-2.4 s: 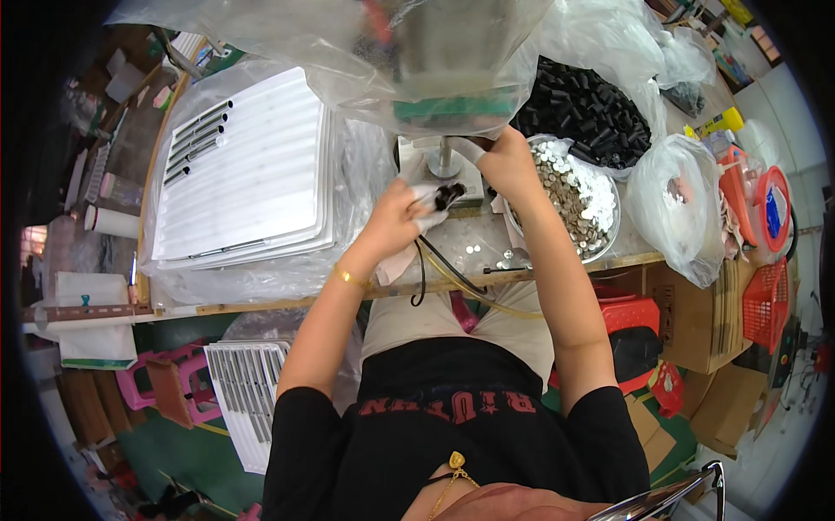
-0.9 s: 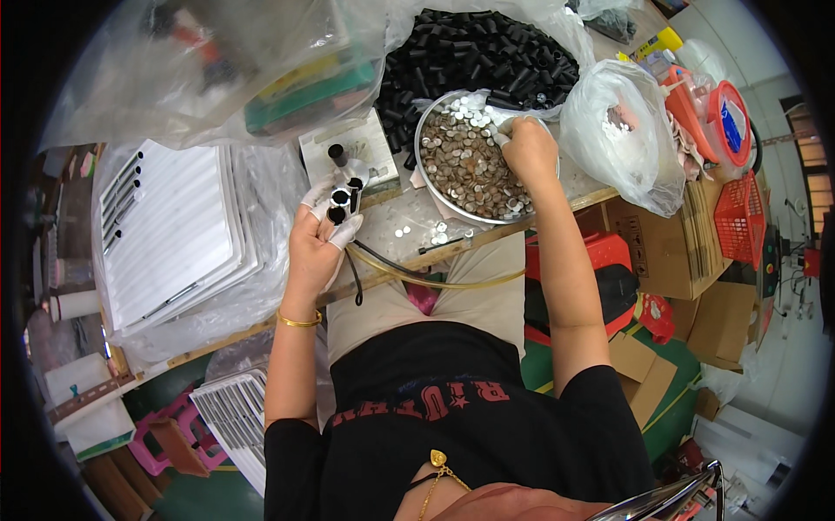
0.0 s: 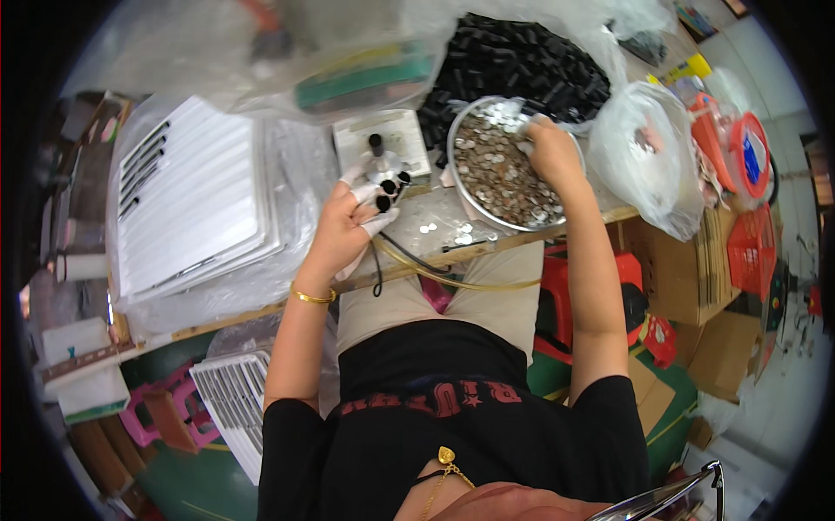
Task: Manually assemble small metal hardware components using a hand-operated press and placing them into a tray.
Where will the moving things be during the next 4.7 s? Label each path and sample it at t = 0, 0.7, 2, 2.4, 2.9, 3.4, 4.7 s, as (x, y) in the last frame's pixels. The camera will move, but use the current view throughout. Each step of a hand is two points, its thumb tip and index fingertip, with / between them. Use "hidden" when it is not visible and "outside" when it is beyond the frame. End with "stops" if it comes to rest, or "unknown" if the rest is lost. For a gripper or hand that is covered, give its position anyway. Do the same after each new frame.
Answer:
chrome metal tube: (399, 186) hidden (376, 222) (459, 116) (412, 139) (386, 136) (358, 176)
chrome metal tube: (385, 190) (352, 191) (357, 207) (386, 198) (381, 191) (350, 209) (346, 228)
chrome metal tube: (376, 207) (352, 209) (339, 211) (385, 214) (381, 210) (351, 229) (345, 252)
left hand: (393, 216)/(391, 184) (370, 212)/(358, 211) (386, 226)/(384, 218) (369, 191)/(369, 173) (378, 190)/(370, 173) (366, 207)/(350, 195) (375, 165)/(342, 167)
right hand: (530, 143)/(525, 134) (389, 131)/(392, 122) (412, 199)/(373, 191) (420, 136)/(428, 112) (387, 148)/(394, 129) (381, 163)/(395, 143) (464, 98)/(458, 83)

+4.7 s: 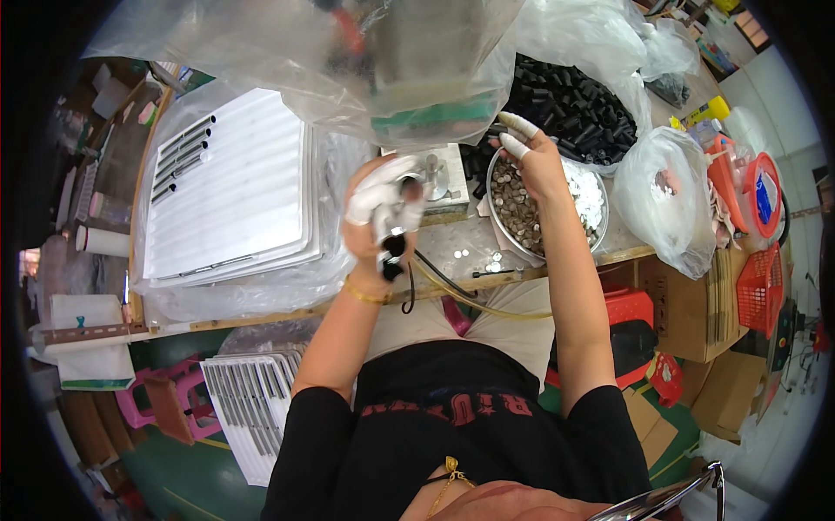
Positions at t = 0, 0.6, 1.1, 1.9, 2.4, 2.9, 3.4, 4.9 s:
chrome metal tube: (410, 198) (385, 233) (372, 243) (351, 259) stops
chrome metal tube: (393, 245) (393, 224) (375, 223) (395, 223) (407, 214) (393, 215) (417, 220) (484, 136)
chrome metal tube: (390, 267) (394, 242) (360, 241) (380, 246) (394, 235) (379, 239) (399, 243) (430, 195)
black plastic sleeve: hidden (457, 153) (431, 159) stops
left hand: (425, 190)/(396, 188) (388, 239)/(381, 225) (387, 236)/(386, 233) (409, 242)/(408, 240) (421, 234)/(414, 216) (404, 237)/(395, 220) (421, 239)/(412, 217) (434, 198)/(415, 200)
right hand: (503, 134)/(498, 119) (461, 157)/(462, 136) (543, 157)/(543, 144) (564, 170)/(562, 161) (557, 179)/(554, 173) (561, 174)/(560, 166) (439, 155)/(438, 142) (458, 150)/(461, 128)

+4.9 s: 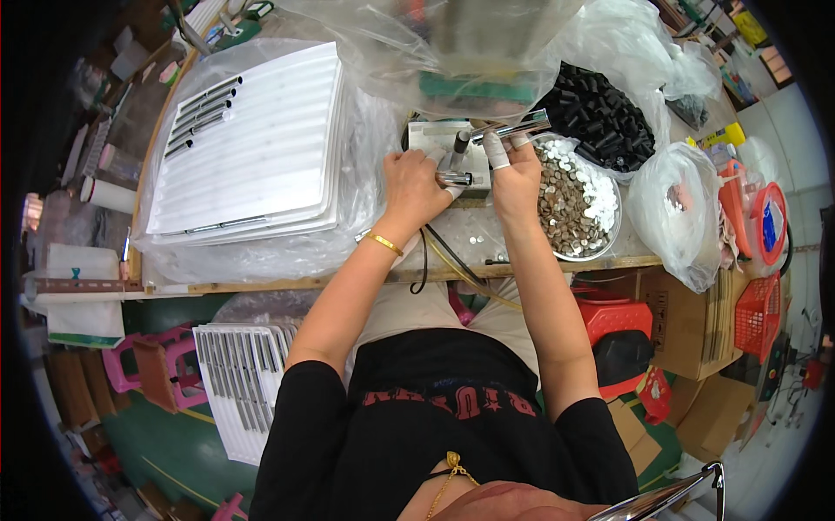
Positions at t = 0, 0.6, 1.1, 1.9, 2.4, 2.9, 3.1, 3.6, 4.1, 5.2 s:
chrome metal tube: (510, 128) (475, 152) (461, 138) (456, 144) (389, 219) (372, 230) (365, 234) stops
chrome metal tube: (451, 178) (458, 193) (457, 165) (452, 162) (378, 209) (408, 208) (405, 213) (424, 222) (435, 223) (427, 195)
black plastic sleeve: hidden hidden hidden (511, 137) (479, 136) (459, 145) stops
left hand: (455, 182)/(435, 182) (453, 192)/(447, 177) (444, 168)/(437, 162) (465, 160)/(456, 139) (363, 210)/(368, 189) (411, 212)/(410, 209) (406, 215)/(415, 223) (425, 224)/(433, 229) (444, 229)/(433, 228) (425, 191)/(419, 192)
right hand: (487, 136)/(491, 116) (470, 164)/(471, 140) (508, 147)/(513, 133) (506, 147)/(506, 130) (465, 150)/(468, 131) (527, 155)/(531, 140) (587, 179)/(586, 174) (582, 177)/(580, 171) (574, 179)/(577, 177) (491, 166)/(474, 147)

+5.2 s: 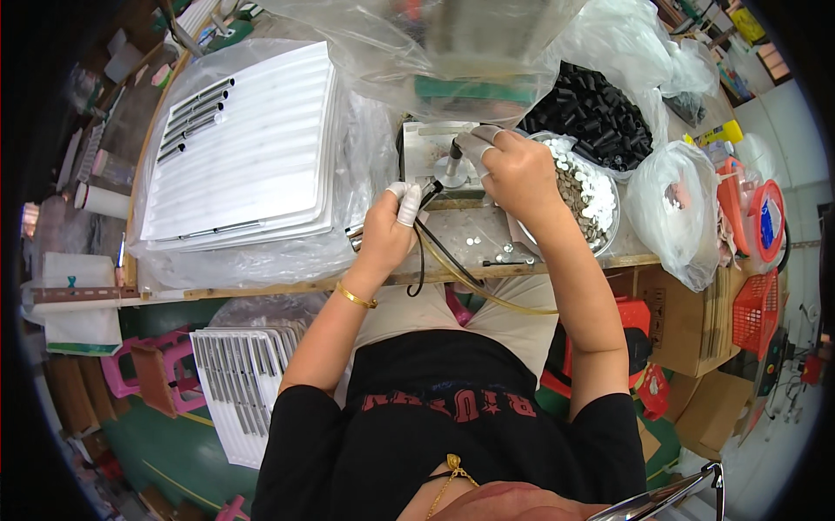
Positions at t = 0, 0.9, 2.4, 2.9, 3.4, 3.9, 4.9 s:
chrome metal tube: (355, 231) (355, 231) (355, 231) (355, 231) (375, 225) (396, 220) (272, 386)
chrome metal tube: (357, 241) (357, 241) (357, 241) (357, 241) (378, 233) (399, 226) (276, 387)
chrome metal tube: (424, 197) (451, 193) (449, 142) (451, 151) (386, 215) (396, 213) (277, 391)
black plastic sleeve: hidden hidden hidden hidden (488, 135) (466, 136) (470, 133)
left hand: (422, 193)/(416, 194) (409, 170)/(433, 171) (457, 162)/(432, 152) (470, 162)/(443, 146) (383, 210)/(378, 196) (379, 235)/(383, 224) (280, 389)/(273, 388)
right hand: (489, 167)/(472, 148) (488, 188)/(477, 161) (505, 147)/(511, 134) (518, 118)/(529, 113) (483, 143)/(484, 124) (455, 147)/(463, 129) (531, 191)/(525, 175)

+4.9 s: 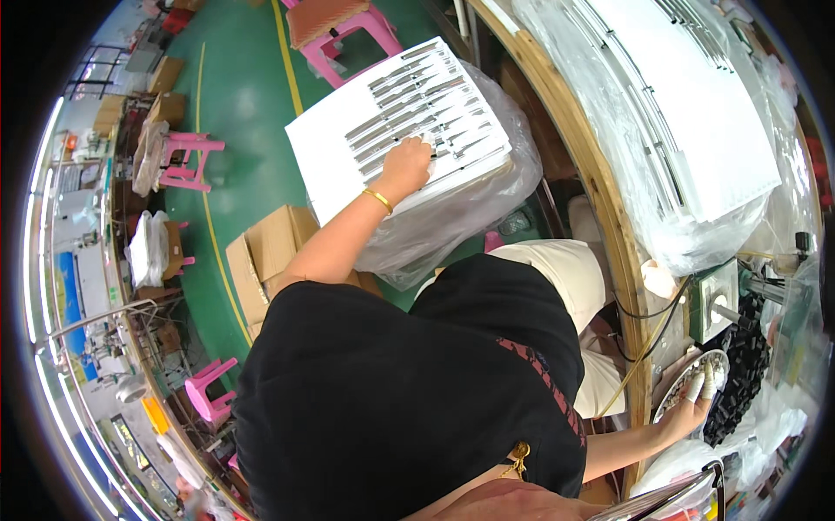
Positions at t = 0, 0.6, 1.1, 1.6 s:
chrome metal tube: (425, 151) (425, 140) (414, 147) (408, 143)
left hand: (428, 163)/(424, 154) (417, 150)/(419, 138) (411, 187)/(411, 164) (436, 158)/(425, 132)
right hand: (701, 377)/(709, 367) (692, 380)/(699, 370) (690, 376)/(696, 367) (681, 375)/(688, 367)

